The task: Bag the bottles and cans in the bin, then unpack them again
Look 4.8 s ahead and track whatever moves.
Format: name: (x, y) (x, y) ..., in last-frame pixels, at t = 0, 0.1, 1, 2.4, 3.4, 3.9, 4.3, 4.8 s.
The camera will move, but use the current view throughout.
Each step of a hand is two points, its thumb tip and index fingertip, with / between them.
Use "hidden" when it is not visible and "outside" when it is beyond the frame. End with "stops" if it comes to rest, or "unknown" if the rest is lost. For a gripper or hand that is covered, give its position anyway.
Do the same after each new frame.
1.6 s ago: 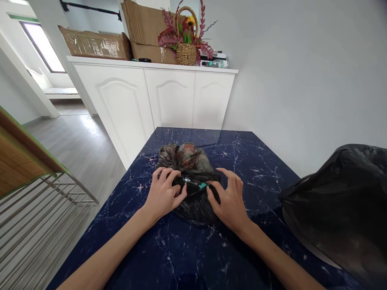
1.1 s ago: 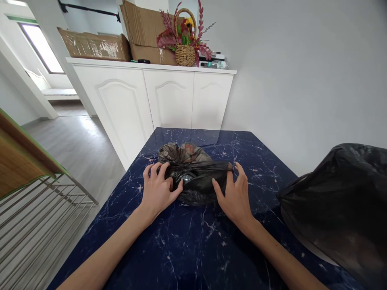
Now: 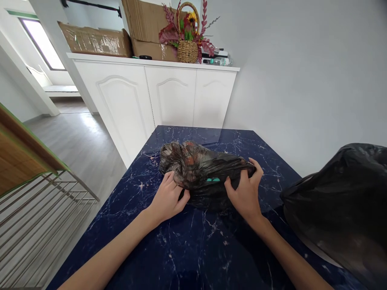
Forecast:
black plastic bag: (204, 176) (204, 176) (196, 172) (194, 179) (206, 186) (194, 187) (194, 186) (195, 179)
clear plastic bottle with teal cap: hidden hidden (195, 177) (120, 162) stops
clear plastic bottle with teal cap: hidden hidden hidden (220, 204) (164, 201) (88, 186) (93, 184) (100, 181)
left hand: (185, 186)/(189, 188) (185, 186)/(193, 182) (184, 182)/(192, 167) (133, 161)/(115, 153) (163, 244)/(177, 216) (121, 199)/(104, 192) unknown
right hand: (227, 176)/(235, 163) (227, 176)/(235, 163) (216, 181)/(220, 174) (253, 167)/(245, 169) (240, 173)/(227, 182) (227, 178)/(221, 183) (221, 181)/(215, 179) (227, 181)/(222, 167)

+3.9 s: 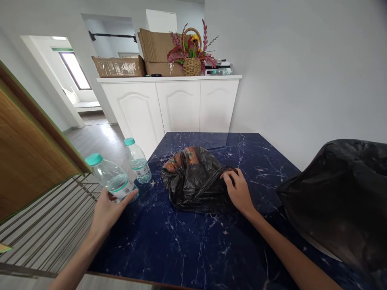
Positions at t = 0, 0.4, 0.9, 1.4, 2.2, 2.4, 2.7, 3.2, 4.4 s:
black plastic bag: (197, 182) (197, 182) (197, 175) (204, 176) (215, 181) (204, 175) (199, 182) (198, 183) (191, 171)
clear plastic bottle with teal cap: (114, 179) (118, 177) (123, 175) stops
orange soda can: hidden hidden hidden hidden (204, 168) (181, 200) (116, 211) (111, 205) (113, 202)
right hand: (225, 174)/(221, 179) (221, 177)/(216, 176) (225, 177)/(221, 164) (229, 172)/(228, 155) (230, 171)/(231, 157) (228, 173)/(231, 159) (225, 177)/(228, 165) (223, 179)/(227, 168) (223, 178)/(221, 159)

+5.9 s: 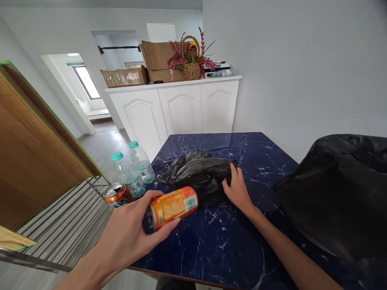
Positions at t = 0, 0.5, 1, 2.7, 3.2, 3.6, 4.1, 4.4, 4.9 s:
black plastic bag: (198, 173) (198, 182) (197, 181) (215, 210) (208, 249) (220, 151) (204, 178) (206, 221) (197, 225)
orange soda can: (172, 209) (99, 238) (103, 224) stops
left hand: (172, 218)/(163, 197) (104, 231)/(86, 236) (112, 218)/(92, 213) (103, 160)/(105, 170) (134, 179)/(128, 199) (63, 63)/(38, 94) (149, 178)/(150, 188) (145, 285)/(161, 251) (204, 191)/(205, 175)
right hand: (225, 177)/(229, 162) (223, 180)/(227, 166) (222, 180)/(226, 166) (317, 228)/(330, 177) (298, 240)/(293, 200) (348, 153)/outside (276, 212)/(254, 189) (270, 245)/(259, 235) (215, 231)/(213, 209)

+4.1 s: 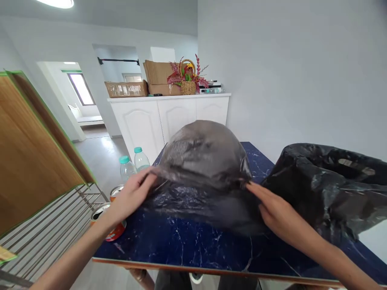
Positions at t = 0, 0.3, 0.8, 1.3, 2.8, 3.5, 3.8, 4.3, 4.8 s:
black plastic bag: (203, 176) (204, 212) (196, 221) (206, 217) (200, 208) (200, 210) (200, 209) (197, 218) (203, 228)
left hand: (161, 173)/(160, 183) (158, 259)/(168, 236) (202, 191)/(202, 178) (200, 188)/(193, 187) (173, 207)/(178, 193) (175, 218)/(181, 198) (171, 220)/(176, 201) (156, 276)/(159, 233) (181, 273)/(192, 254)
right hand: (260, 203)/(242, 186) (256, 229)/(248, 224) (212, 222)/(210, 206) (200, 275)/(192, 234) (200, 222)/(190, 197) (206, 194)/(205, 182) (207, 194)/(205, 183) (191, 234)/(187, 202) (201, 229)/(193, 228)

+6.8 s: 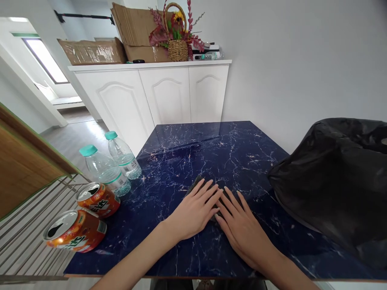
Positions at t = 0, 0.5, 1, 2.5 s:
black plastic bag: (212, 205) (212, 205) (216, 207) (257, 152)
left hand: (217, 210)/(224, 191) (214, 214)/(218, 190) (208, 227)/(215, 221) (267, 160)/(263, 158)

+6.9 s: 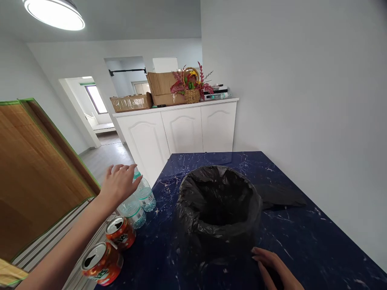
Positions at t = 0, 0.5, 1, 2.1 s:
clear plastic bottle with teal cap: (144, 193) (160, 151) (201, 191) (209, 225)
left hand: (140, 176)/(136, 169) (151, 151)/(146, 136) (202, 193)/(210, 177) (150, 178)/(150, 164)

